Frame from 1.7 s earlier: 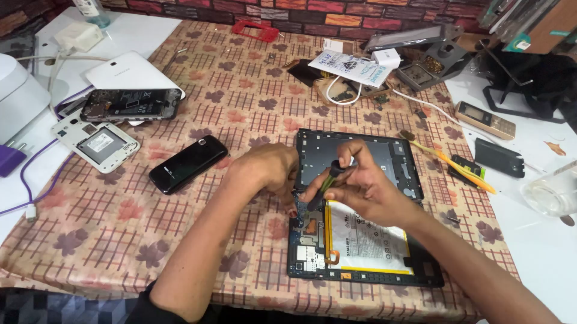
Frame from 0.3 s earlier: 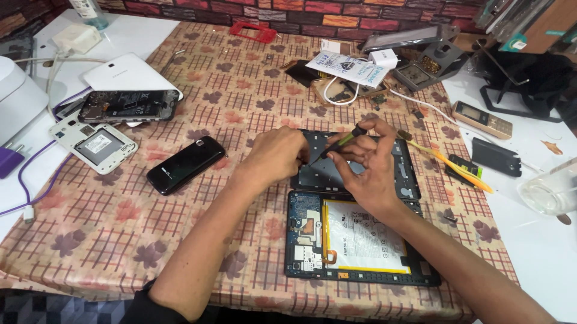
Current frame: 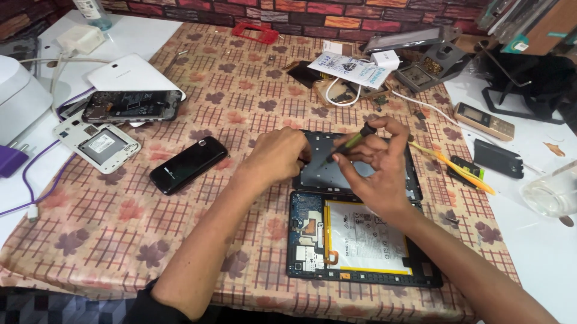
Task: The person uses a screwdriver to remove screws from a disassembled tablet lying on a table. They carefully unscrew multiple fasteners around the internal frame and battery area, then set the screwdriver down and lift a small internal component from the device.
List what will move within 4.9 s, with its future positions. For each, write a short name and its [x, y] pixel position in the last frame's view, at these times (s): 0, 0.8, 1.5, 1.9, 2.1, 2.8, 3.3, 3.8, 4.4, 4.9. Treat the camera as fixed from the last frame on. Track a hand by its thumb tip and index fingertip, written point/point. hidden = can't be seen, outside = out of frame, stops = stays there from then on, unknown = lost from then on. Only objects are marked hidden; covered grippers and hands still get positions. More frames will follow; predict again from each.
black and green precision screwdriver: [350, 144] [321, 178] [348, 169] [347, 169] [346, 171] [345, 170] [340, 178] [341, 184] [344, 175] [337, 176]
left hand: [295, 164]/[306, 159] [292, 215]/[292, 196] [306, 210]/[304, 196] [308, 207]/[307, 199] [309, 207]/[309, 199] [309, 207]/[309, 199] [308, 209]/[306, 199] [307, 208]/[305, 199] [303, 214]/[302, 200] [300, 212]/[299, 199]
right hand: [340, 157]/[370, 125] [317, 195]/[335, 151] [342, 185]/[365, 143] [342, 185]/[364, 144] [341, 186]/[362, 146] [341, 187]/[363, 146] [335, 191]/[344, 164] [324, 195]/[353, 167] [332, 192]/[350, 156] [333, 195]/[340, 167]

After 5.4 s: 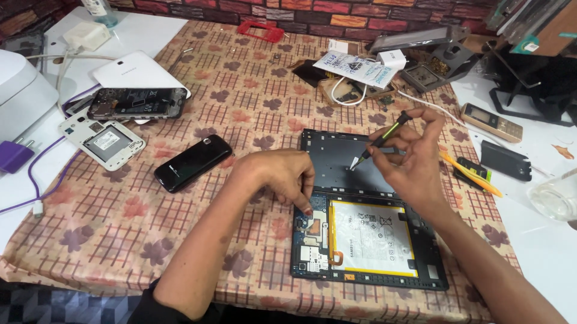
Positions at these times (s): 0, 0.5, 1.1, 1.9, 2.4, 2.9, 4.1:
black and green precision screwdriver: [379, 142] [377, 143] [332, 193] [330, 194] [333, 194] [333, 195] [319, 230]
left hand: [306, 216]/[300, 201] [294, 222]/[302, 198] stops
right hand: [376, 151]/[406, 118] [373, 150]/[405, 119] [327, 208]/[353, 165] [324, 211]/[349, 168] [327, 211]/[352, 168] [326, 214]/[351, 170] [306, 247]/[330, 216]

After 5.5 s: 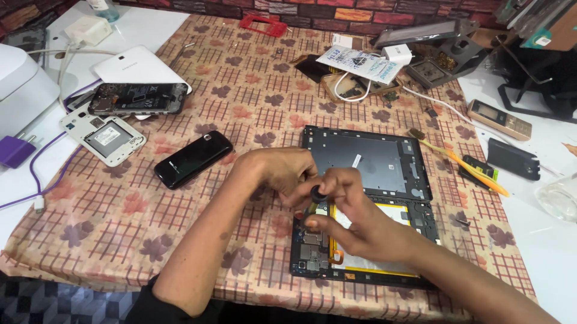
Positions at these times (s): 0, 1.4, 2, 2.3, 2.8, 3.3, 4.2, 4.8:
black and green precision screwdriver: [312, 206] [317, 208] [381, 123] [367, 132] [357, 150] [321, 189] [322, 190] [335, 180]
left hand: [289, 206]/[307, 196] [291, 206]/[305, 196] [306, 195]/[296, 183] [306, 190]/[301, 181] [292, 217]/[297, 200] [296, 221]/[300, 200] [298, 221]/[301, 197] [298, 222]/[306, 204]
right hand: [317, 224]/[326, 198] [320, 226]/[334, 194] [373, 133]/[408, 93] [359, 144]/[391, 109] [350, 160]/[381, 114] [315, 211]/[333, 155] [314, 210]/[333, 156] [329, 201]/[352, 146]

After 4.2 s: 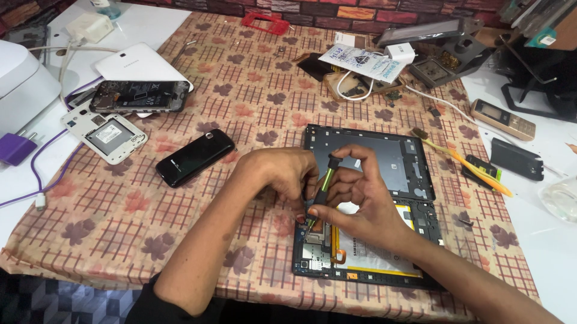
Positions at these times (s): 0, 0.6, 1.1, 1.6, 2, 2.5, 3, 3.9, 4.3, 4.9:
black and green precision screwdriver: [323, 190] [336, 180] [360, 162] [360, 162] [329, 193] [321, 201] [317, 208] [319, 202] [316, 215] [320, 201]
left hand: [299, 221]/[302, 196] [299, 222]/[307, 204] [311, 220]/[325, 215] [310, 220]/[322, 213] [295, 210]/[306, 201] [296, 215]/[304, 204] [293, 206]/[304, 209] [293, 205]/[306, 199] [293, 215]/[304, 200] [292, 206]/[302, 201]
right hand: [315, 210]/[335, 156] [330, 201]/[354, 145] [352, 180]/[390, 123] [351, 181]/[389, 124] [325, 219]/[344, 166] [319, 224]/[332, 175] [318, 231]/[328, 189] [316, 224]/[330, 187] [312, 241]/[319, 210] [320, 226]/[329, 208]

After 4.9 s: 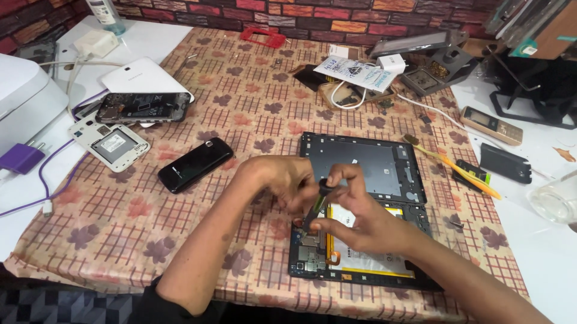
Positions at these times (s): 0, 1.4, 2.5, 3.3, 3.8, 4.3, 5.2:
black and green precision screwdriver: [316, 205] [347, 169] [353, 185] stops
left hand: [291, 211]/[300, 207] [304, 226]/[307, 213] [314, 224]/[313, 213] stops
right hand: [317, 230]/[325, 211] [344, 180]/[368, 137] [349, 195]/[372, 153] stops

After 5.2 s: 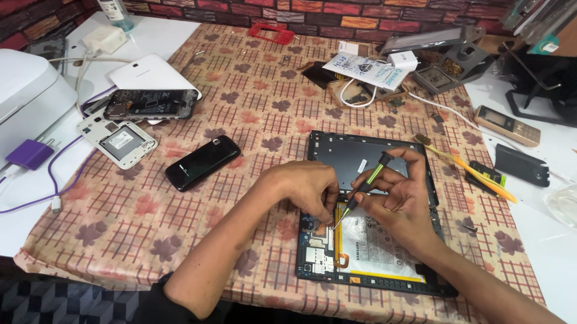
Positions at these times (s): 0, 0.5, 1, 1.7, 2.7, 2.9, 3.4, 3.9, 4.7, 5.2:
black and green precision screwdriver: [365, 185] [364, 186] [361, 200] [359, 224] [368, 196] stops
right hand: [361, 197]/[387, 154] [358, 197]/[385, 155] [354, 216]/[385, 177] [353, 236]/[379, 219] [358, 212]/[391, 173] [358, 212]/[391, 172] stops

